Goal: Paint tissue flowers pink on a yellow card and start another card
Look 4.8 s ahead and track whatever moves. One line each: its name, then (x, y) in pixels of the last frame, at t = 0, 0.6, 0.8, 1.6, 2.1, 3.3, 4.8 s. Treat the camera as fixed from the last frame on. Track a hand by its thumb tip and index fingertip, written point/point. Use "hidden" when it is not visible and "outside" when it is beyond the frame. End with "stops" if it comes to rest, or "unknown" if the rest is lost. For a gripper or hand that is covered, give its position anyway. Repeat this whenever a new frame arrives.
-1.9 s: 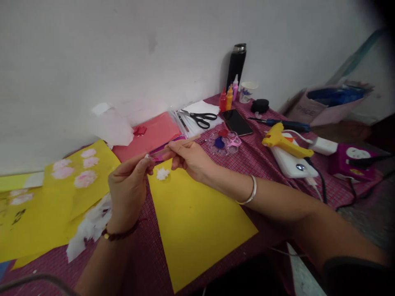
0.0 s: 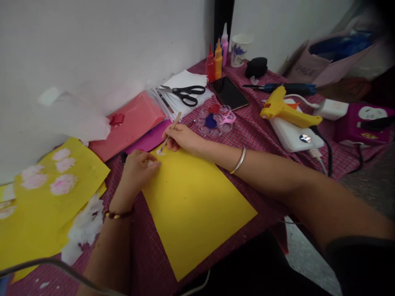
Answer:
thin wooden stick: (171, 132) (161, 143) (159, 146) (170, 139) (172, 137) (152, 157) (169, 132)
small scrap of white tissue: (160, 151) (154, 165) (152, 166) hidden hidden hidden hidden
small scrap of white tissue: hidden hidden hidden hidden hidden (133, 177) (158, 155)
left hand: (157, 163)/(156, 164) (150, 164)/(149, 167) (149, 164)/(149, 166) (122, 155)/(133, 160) (91, 233)/(106, 215) (141, 178)/(135, 179) (152, 163)/(153, 159)
right hand: (165, 131)/(164, 137) (154, 145)/(155, 152) (152, 148)/(153, 155) (168, 133)/(165, 141) (168, 135)/(165, 142) (141, 159)/(145, 164) (162, 132)/(162, 138)

